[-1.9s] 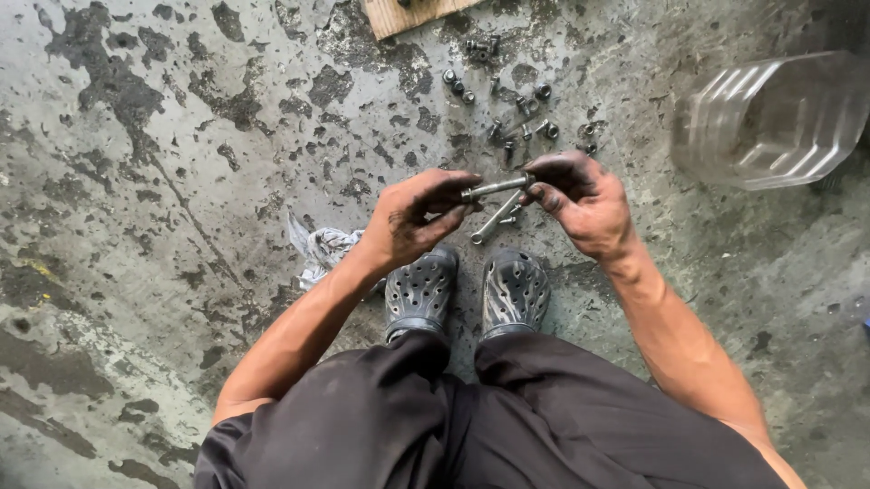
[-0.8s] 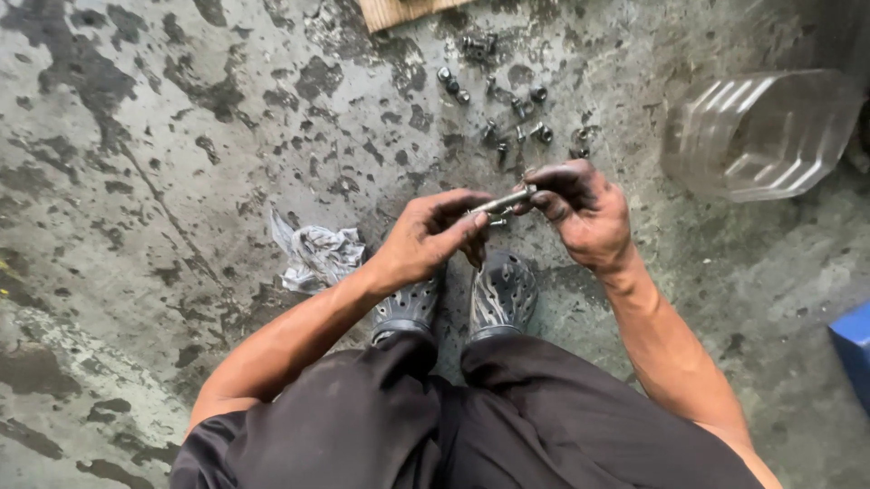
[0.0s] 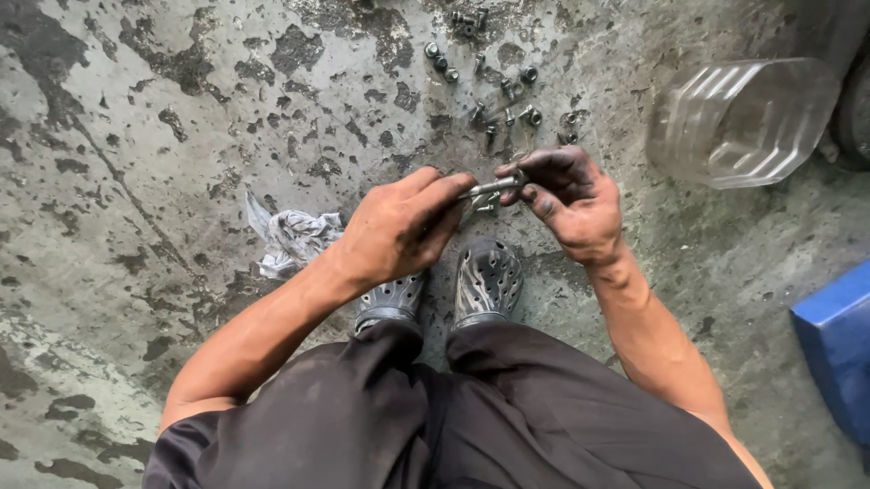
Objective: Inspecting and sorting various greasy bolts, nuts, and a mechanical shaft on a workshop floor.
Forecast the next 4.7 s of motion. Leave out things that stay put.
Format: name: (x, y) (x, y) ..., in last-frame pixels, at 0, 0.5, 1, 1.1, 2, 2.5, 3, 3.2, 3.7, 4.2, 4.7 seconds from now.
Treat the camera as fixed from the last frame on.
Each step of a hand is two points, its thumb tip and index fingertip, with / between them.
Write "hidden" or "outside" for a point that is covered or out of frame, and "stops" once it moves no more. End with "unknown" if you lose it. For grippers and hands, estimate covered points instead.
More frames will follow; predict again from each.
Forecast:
long silver bolt: (489, 187) (488, 194) (436, 174) (436, 189) (524, 230) (552, 241) (548, 240) (548, 240) (551, 243) (551, 240) (544, 241)
dark flange nut: (521, 179) (522, 189) (615, 160) (660, 180) (653, 223) (610, 242) (588, 242) (589, 241) (587, 243) (587, 239) (580, 244)
left hand: (459, 215)/(470, 180) (461, 218)/(471, 189) (418, 196)/(424, 169) (411, 197)/(415, 171) (500, 248)/(517, 217) (518, 259)/(541, 226) (514, 255)/(537, 219) (512, 257)/(536, 222) (503, 263)/(536, 221) (499, 264)/(534, 223) (497, 263)/(527, 222)
right hand: (533, 195)/(533, 162) (545, 209)/(539, 174) (624, 161)/(642, 152) (645, 161)/(664, 151) (679, 235)/(672, 205) (625, 260)/(631, 227) (594, 261)/(606, 226) (597, 262)/(604, 229) (596, 260)/(598, 229) (584, 259)/(588, 228) (569, 265)/(580, 231)

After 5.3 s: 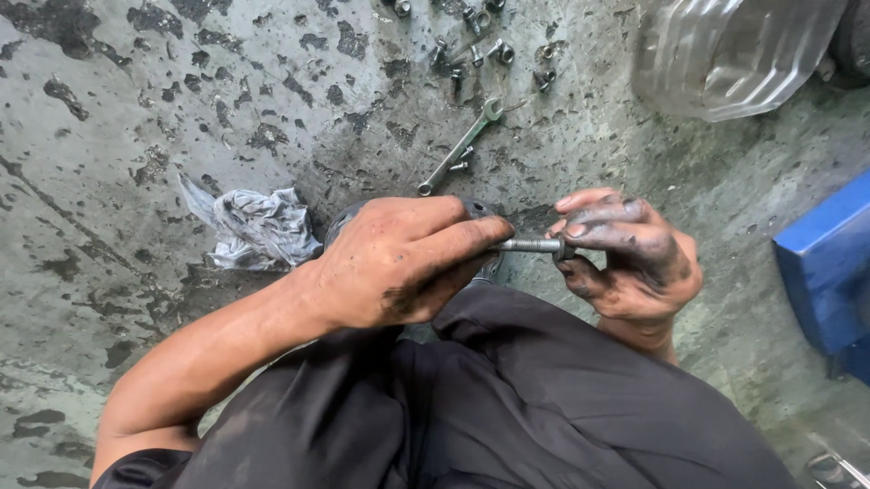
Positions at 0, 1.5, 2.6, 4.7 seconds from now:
left hand: (481, 262)/(507, 228) (474, 282)/(509, 242) (465, 260)/(503, 218) unknown
right hand: (560, 270)/(587, 236) (571, 281)/(577, 239) (595, 267)/(551, 233) (522, 211)/(537, 182)

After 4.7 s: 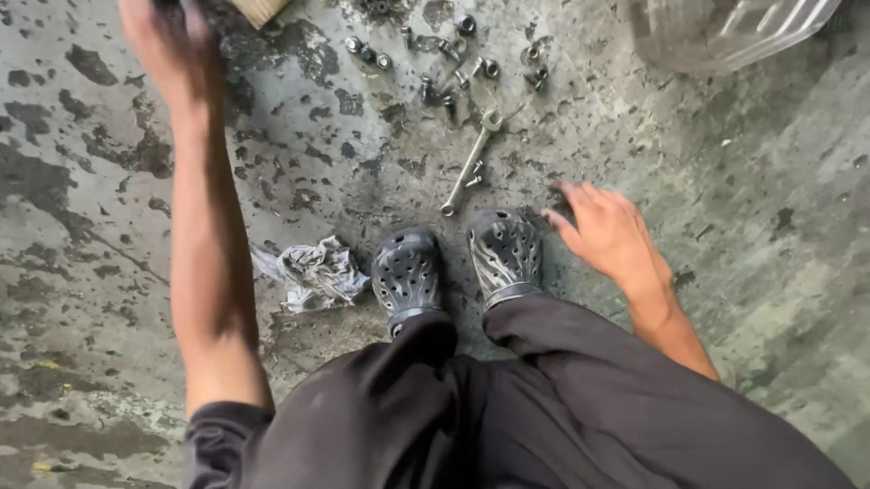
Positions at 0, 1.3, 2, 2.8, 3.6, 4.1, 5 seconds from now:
crumpled gray rag: (314, 273) (346, 273) (346, 277) (344, 275) (345, 274) (336, 224) (334, 219)
small dark nut: hidden (582, 110) (583, 112) (575, 108) (574, 109) (556, 100) (556, 100)
right hand: (550, 216)/(561, 185) (547, 124)/(558, 103) (554, 119)/(568, 109) (553, 119)/(567, 111) (561, 116)/(569, 106) (565, 114)/(576, 102) (487, 217)/(506, 200)

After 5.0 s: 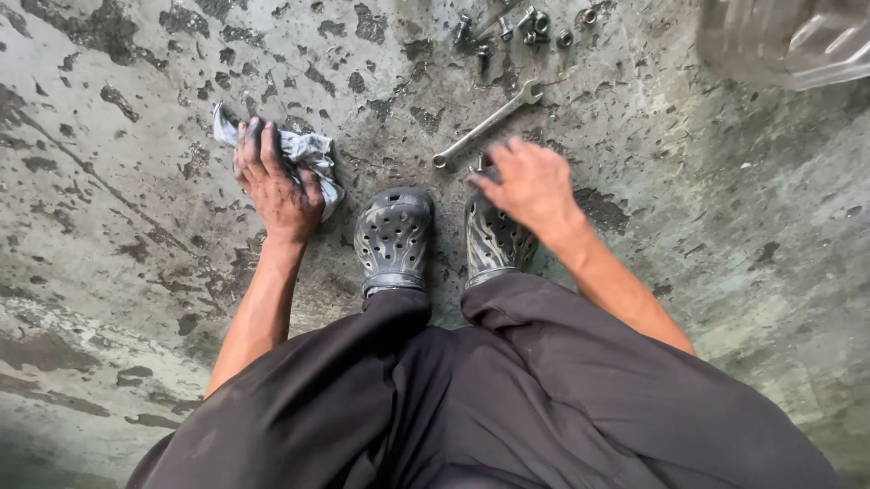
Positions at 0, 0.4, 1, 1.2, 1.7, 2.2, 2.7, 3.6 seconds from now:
small silver screw: hidden hidden (529, 90) (538, 93) (559, 92) (578, 82) (592, 76) (598, 77)
left hand: (301, 168)/(266, 123) (302, 168)/(267, 121) (304, 166)/(270, 120) (303, 167)/(273, 120) (300, 168)/(272, 122) (410, 110)/(424, 77) (493, 75)/(486, 53) (472, 95)/(482, 92)
right hand: (472, 175)/(497, 159) (471, 176)/(479, 140) (531, 95)/(542, 58) (542, 99)/(545, 69) (570, 92)/(560, 79) (572, 82)/(588, 79) (581, 73)/(606, 61) (589, 76)/(606, 69)

